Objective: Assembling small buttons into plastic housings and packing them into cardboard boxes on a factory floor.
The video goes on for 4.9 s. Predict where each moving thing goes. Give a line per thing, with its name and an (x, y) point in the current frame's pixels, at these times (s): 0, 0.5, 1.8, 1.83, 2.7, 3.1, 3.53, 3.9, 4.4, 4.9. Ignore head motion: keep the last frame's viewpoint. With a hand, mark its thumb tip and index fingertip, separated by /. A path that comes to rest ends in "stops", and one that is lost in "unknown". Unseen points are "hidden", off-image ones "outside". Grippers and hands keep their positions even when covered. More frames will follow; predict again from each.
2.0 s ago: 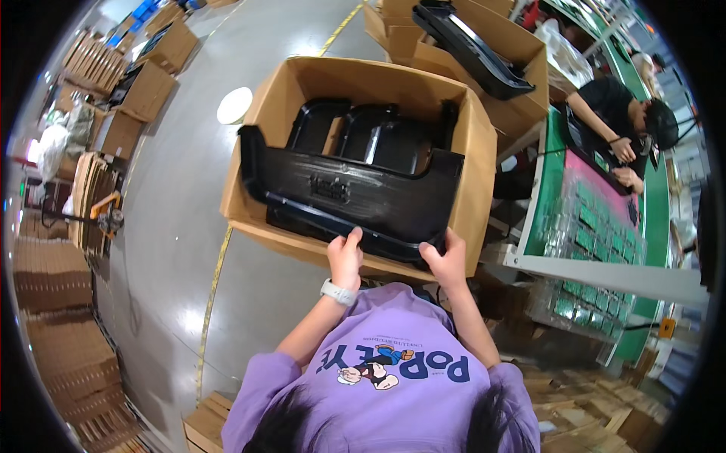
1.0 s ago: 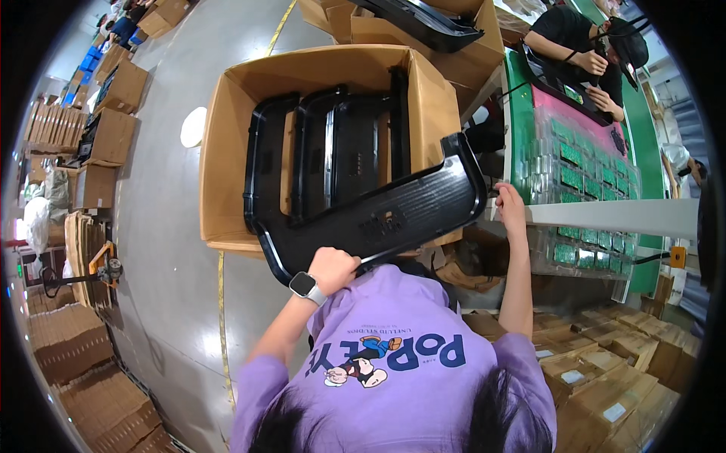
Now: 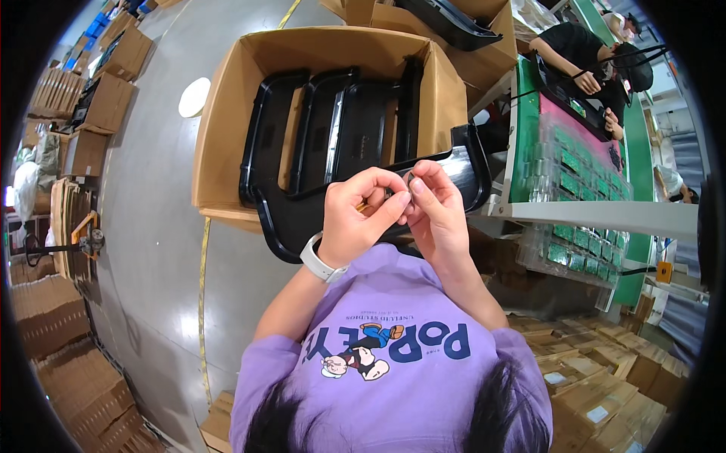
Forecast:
small black adhesive pad: (408, 179) (405, 192) (426, 176) (426, 177) (384, 200) (379, 205) (373, 207) (398, 189) (400, 192) (412, 197)
left hand: (405, 196)/(402, 189) (406, 197)/(405, 194) (376, 185)/(370, 190) (375, 186)/(369, 191) (351, 196)/(349, 193) (352, 184)/(358, 183) (366, 184)/(381, 173) (366, 175)/(382, 189) (394, 194)/(395, 195) (362, 196)/(368, 204)
right hand: (417, 181)/(416, 170) (415, 183)/(406, 179) (431, 181)/(423, 180) (431, 181)/(424, 180) (399, 202)/(387, 194) (391, 211)/(383, 205) (391, 208)/(380, 201) (408, 194)/(409, 188) (409, 197)/(414, 191) (420, 195)/(420, 195)

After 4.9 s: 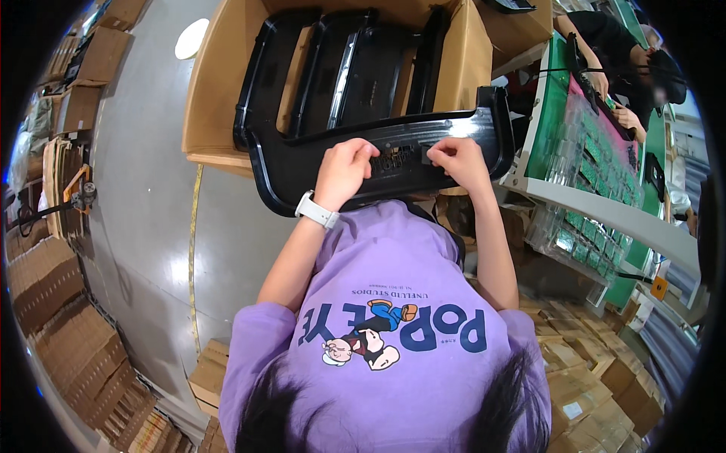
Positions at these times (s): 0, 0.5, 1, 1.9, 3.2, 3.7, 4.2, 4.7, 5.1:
black plastic housing: (383, 159) (383, 159) (383, 159) (393, 156) outside outside stops
black plastic housing: (267, 75) (267, 75) (267, 75) (267, 75) (267, 75) (267, 75) (266, 81) (292, 70) (290, 45)
left hand: (370, 147)/(375, 156) (354, 152)/(357, 156) (354, 150)/(357, 156) (353, 143)/(356, 151) (350, 177)/(362, 177) (283, 114)/(279, 121) (259, 121)/(252, 126) (287, 109)/(284, 110) (295, 74)/(296, 84)
right hand: (434, 153)/(434, 153) (422, 154)/(424, 155) (421, 156)/(422, 157) (435, 186)/(441, 169) outside (458, 45)/(459, 31) (470, 220)/(470, 214) (439, 240)/(439, 235) (388, 202)/(406, 174)

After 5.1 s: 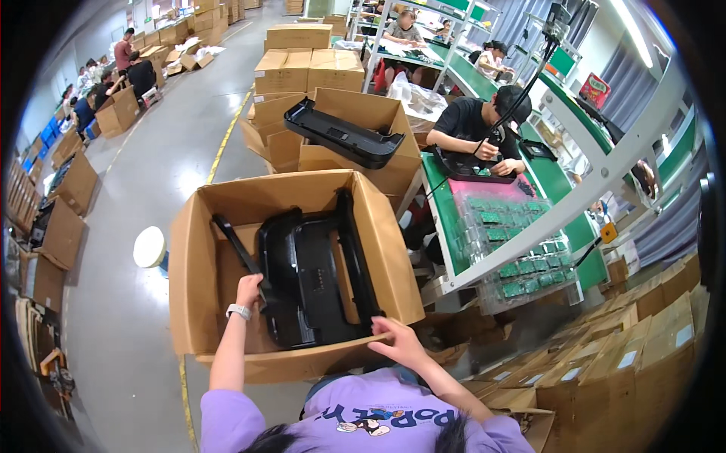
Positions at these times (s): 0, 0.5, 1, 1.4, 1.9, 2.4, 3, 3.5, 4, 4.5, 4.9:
black plastic housing: (244, 258) (263, 307) (341, 340) (334, 324) (354, 317) (345, 323) stops
small black adhesive pad: hidden hidden hidden hidden hidden hidden hidden (521, 371) (437, 346) (366, 336) (361, 319)
left hand: (257, 282)/(260, 291) (302, 305)/(311, 323) (314, 346)/(301, 349) (302, 338)/(290, 343) (346, 324)/(345, 339) (433, 371)/(432, 377) (467, 375)/(464, 383) (514, 376)/(515, 374) (435, 355)/(433, 350) (366, 343)/(363, 339) (356, 326)/(354, 321)
right hand: (371, 347)/(373, 323) (363, 322)/(367, 308) (419, 277)/(412, 281) (400, 264)/(411, 263) (483, 373)/(488, 370) (496, 420)/(500, 415) (506, 415)/(509, 412) (526, 369)/(526, 361) (443, 342)/(438, 333) (371, 331)/(360, 322) (365, 311)/(354, 302)

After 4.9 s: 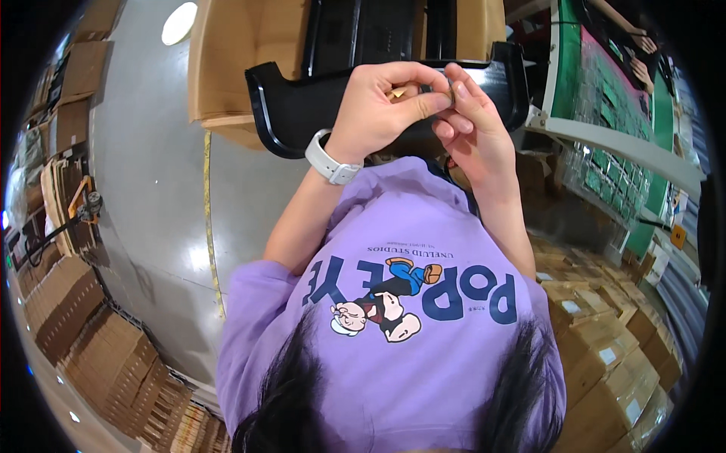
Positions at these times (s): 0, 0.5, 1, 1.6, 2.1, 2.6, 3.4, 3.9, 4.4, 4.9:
small black adhesive pad: (450, 94) (443, 80) (465, 73) (447, 72) (443, 73) (431, 99) (422, 104) stops
left hand: (440, 101)/(438, 92) (437, 88)/(430, 83) (404, 87)/(398, 91) (441, 74)/(442, 82) (429, 80)/(426, 81) (387, 88)/(379, 101) (359, 104)/(358, 117) stops
right hand: (462, 85)/(447, 67) (448, 83)/(438, 78) (471, 75)/(470, 69) (453, 87)/(461, 82) (448, 86)/(452, 74) (437, 97)/(437, 99) (429, 102)/(428, 105) stops

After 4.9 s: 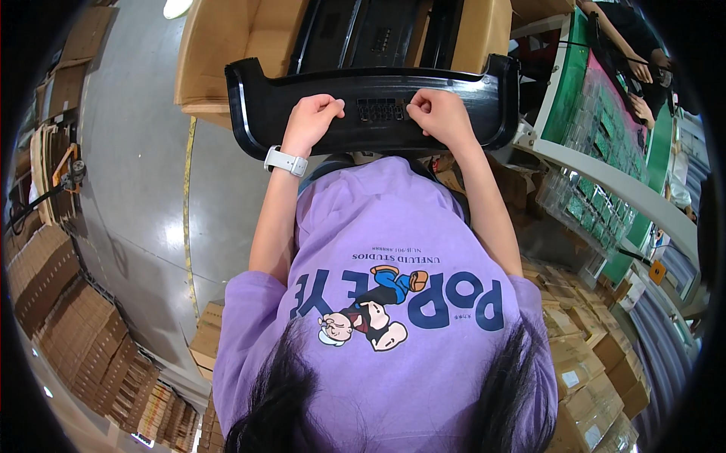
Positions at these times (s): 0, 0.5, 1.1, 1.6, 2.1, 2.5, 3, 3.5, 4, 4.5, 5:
black plastic housing: (375, 111) (375, 111) (375, 111) (375, 111) (375, 111) (397, 104) outside outside outside stops
black plastic housing: (329, 28) (329, 28) (329, 28) (329, 28) (329, 28) (329, 28) (329, 28) (329, 28) (318, 29) (319, 35) (326, 8)
left hand: (341, 101)/(340, 115) (340, 105)/(340, 117) (361, 92)/(352, 99) (407, 107)/(400, 99) (399, 93)/(390, 91) (340, 94)/(348, 122) (373, 104)/(382, 125) (324, 124)/(338, 130) (294, 61)/(282, 65) (296, 51)/(288, 50) (296, 38)/(281, 57)
right hand: (414, 108)/(415, 111) (411, 107)/(418, 113) (406, 122)/(420, 116) (350, 152)/(369, 122) (404, 148)/(417, 119) (465, 152)/(466, 149) outside outside (487, 105)/(487, 100) (460, 217)/(461, 214) (393, 102)/(410, 83)

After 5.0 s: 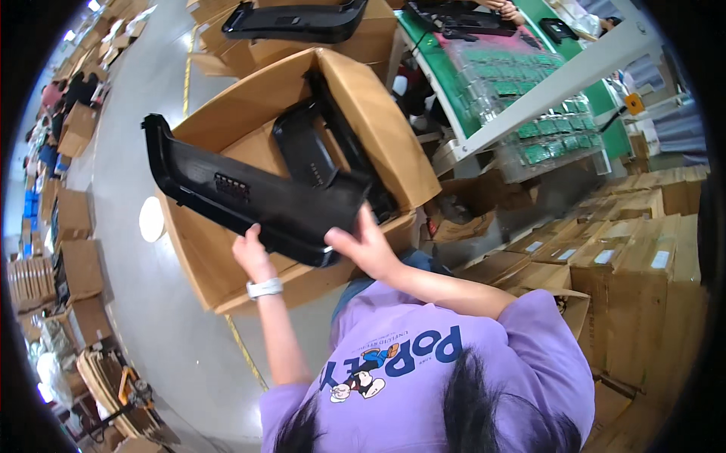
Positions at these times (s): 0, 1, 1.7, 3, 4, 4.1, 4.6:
black plastic housing: (255, 198) (411, 221) (497, 259) stops
small yellow-backed adhesive pad: hidden hidden hidden (562, 336) (573, 297) stops
bunch of black and yellow pads: hidden hidden hidden (555, 336) (571, 304) (571, 306) (575, 340)
left hand: (256, 225)/(256, 243) (378, 240)/(372, 229) (452, 236)/(443, 238) (481, 249)/(473, 248) (574, 293)/(566, 295) (575, 291)/(567, 295) (577, 324)/(574, 318)
right hand: (335, 231)/(339, 206) (430, 158)/(433, 160) (538, 318)/(543, 320) (561, 338)/(560, 337) (575, 305)/(571, 299) (576, 308)/(572, 303) (577, 341)/(575, 336)

